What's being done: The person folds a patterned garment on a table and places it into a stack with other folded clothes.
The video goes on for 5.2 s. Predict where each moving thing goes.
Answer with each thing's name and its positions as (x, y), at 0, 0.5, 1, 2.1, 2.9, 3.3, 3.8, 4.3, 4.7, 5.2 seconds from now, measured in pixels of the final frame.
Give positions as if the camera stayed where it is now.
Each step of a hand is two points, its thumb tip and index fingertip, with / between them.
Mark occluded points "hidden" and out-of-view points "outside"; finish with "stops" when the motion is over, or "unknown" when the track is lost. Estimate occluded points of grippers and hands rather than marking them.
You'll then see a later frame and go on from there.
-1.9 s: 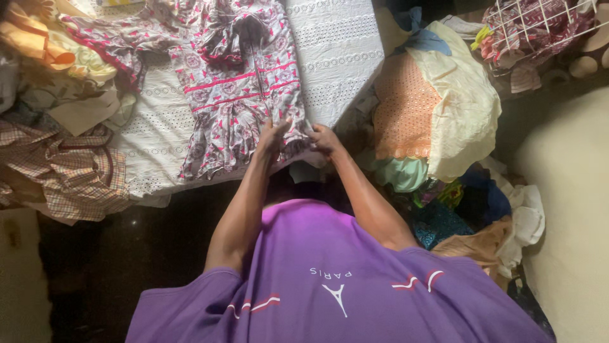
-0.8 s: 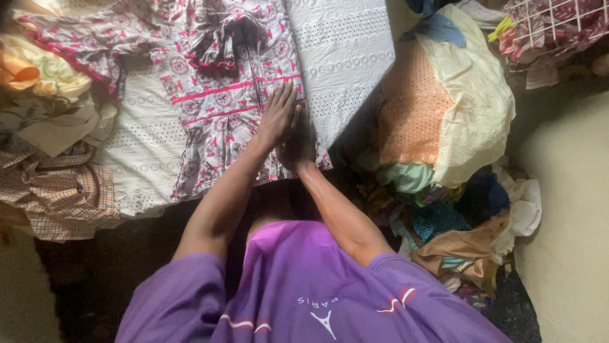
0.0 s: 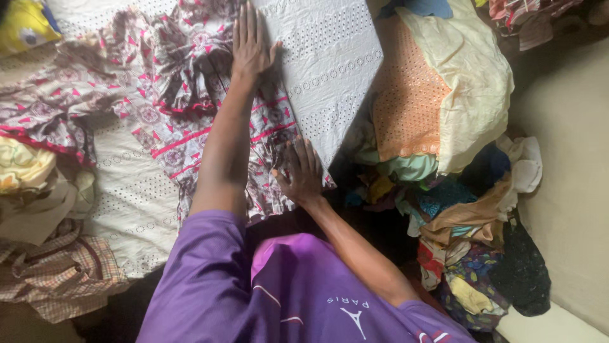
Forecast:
pink and white patterned blouse: (205, 119) (220, 119) (214, 118) (211, 126) (223, 130) (222, 128) (220, 128) (221, 126) (220, 126) (211, 126)
left hand: (280, 40)/(255, 8) outside outside (164, 65)/(145, 60) (165, 69)/(146, 58) (227, 92)/(239, 90) (219, 91)/(211, 93) (229, 103)/(223, 113) (228, 110)/(210, 111) (256, 92)/(226, 73)
right hand: (274, 170)/(290, 141) (261, 109)/(255, 87) (243, 103)/(249, 76) (252, 111)/(257, 84) (232, 91)/(225, 75) (262, 55)/(257, 68) (261, 68)/(266, 77) (263, 73)/(266, 76) (270, 76)/(274, 70) (225, 69)/(210, 56)

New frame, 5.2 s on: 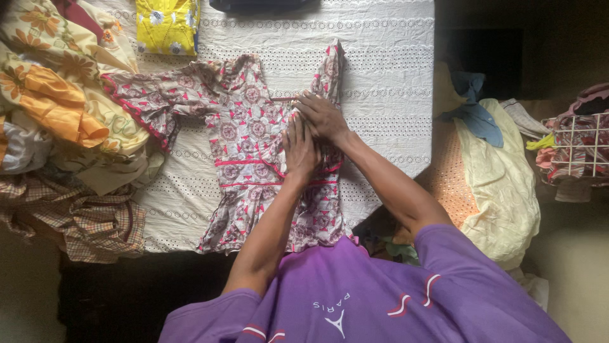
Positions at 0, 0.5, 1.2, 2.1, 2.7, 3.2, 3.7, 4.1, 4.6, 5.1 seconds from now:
left hand: (318, 142)/(302, 119) (318, 153)/(290, 131) (294, 163)/(267, 150) (228, 134)/(219, 121) (208, 114)/(207, 104) (193, 79)/(182, 57) (174, 106)/(160, 103) (161, 88)/(157, 88) (186, 73)/(177, 77) (242, 41)/(244, 52)
right hand: (304, 117)/(298, 103) (308, 90)/(311, 61) (313, 135)/(320, 115) (253, 156)/(252, 143) (224, 94)/(222, 74) (219, 92)/(228, 68) (217, 91)/(225, 67) (215, 94)/(222, 69) (201, 174)/(214, 142) (239, 171)/(247, 140)

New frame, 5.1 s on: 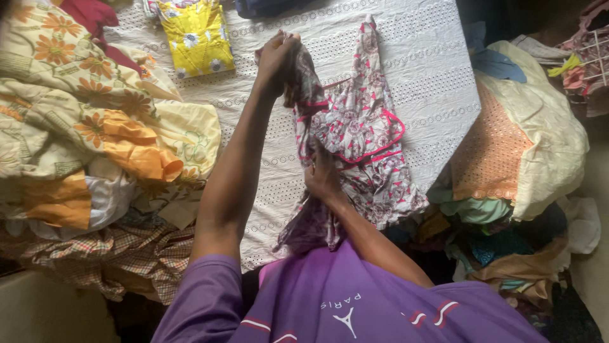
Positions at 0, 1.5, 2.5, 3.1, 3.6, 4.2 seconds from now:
pink and white patterned blouse: (350, 143) (364, 130) (362, 150) (360, 164) (363, 174) (359, 139)
left hand: (297, 38)/(298, 49) (340, 105)/(327, 85) (359, 221)/(350, 211) (343, 235)/(334, 231) (323, 232)/(305, 225) (355, 198)/(325, 186)
right hand: (313, 168)/(318, 134) (354, 148)/(357, 138) (351, 176)/(355, 167) (362, 219)/(371, 202) (382, 229)/(388, 208) (343, 204)/(327, 196)

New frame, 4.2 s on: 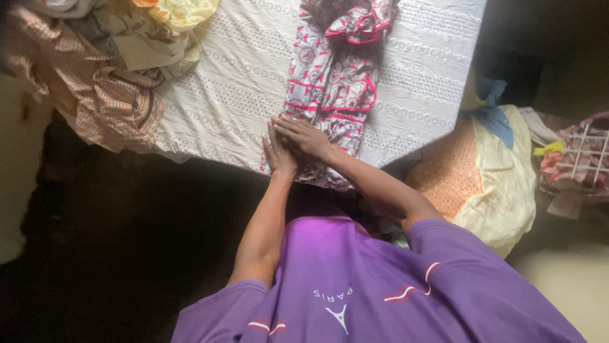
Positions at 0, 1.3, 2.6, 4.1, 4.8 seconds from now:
pink and white patterned blouse: (335, 91) (339, 81) (340, 99) (325, 83) (318, 91)
left hand: (303, 147)/(282, 117) (313, 137)/(282, 117) (335, 44)/(334, 25) outside outside
right hand: (287, 141)/(277, 124) (297, 58)/(301, 31) (409, 18)/(413, 22) (308, 91)/(304, 74) (337, 56)/(335, 66)

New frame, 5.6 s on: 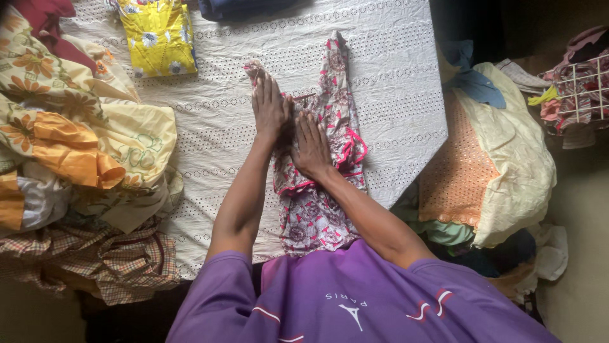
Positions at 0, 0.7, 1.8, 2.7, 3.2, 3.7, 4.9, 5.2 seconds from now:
pink and white patterned blouse: (317, 157) (316, 159) (319, 168) (310, 178) (314, 196) (302, 139) (306, 131) (302, 128)
left hand: (289, 97)/(272, 78) (289, 97)/(270, 78) (290, 213)/(274, 203) (288, 250)/(286, 252) (272, 239)/(265, 224) (254, 143)/(256, 140) (293, 160)/(286, 154) (292, 164)/(301, 147)
right hand: (290, 147)/(299, 117) (305, 179)/(319, 152) (356, 160)/(354, 154) (351, 226)/(360, 214) (371, 220)/(370, 197) (347, 133)/(341, 133) (324, 156)/(328, 139) (330, 152)/(328, 143)

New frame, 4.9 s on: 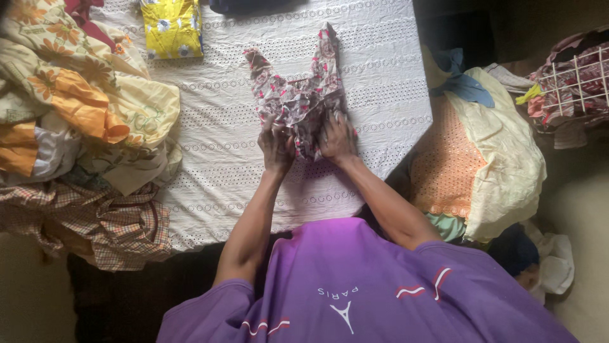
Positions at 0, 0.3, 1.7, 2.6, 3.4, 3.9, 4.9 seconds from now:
pink and white patterned blouse: (303, 107) (300, 106) (299, 118) (307, 147) (301, 138) (302, 136) (299, 144)
left hand: (290, 134)/(284, 127) (290, 139)/(298, 123) (283, 163)/(289, 144) (269, 130)/(256, 128) (293, 135)/(281, 115) (296, 133)/(276, 115) (277, 175)/(258, 160)
right hand: (320, 132)/(324, 117) (326, 131)/(325, 122) (337, 156)/(325, 142) (334, 119)/(341, 113) (297, 133)/(300, 113) (305, 133)/(310, 107) (336, 147)/(345, 131)

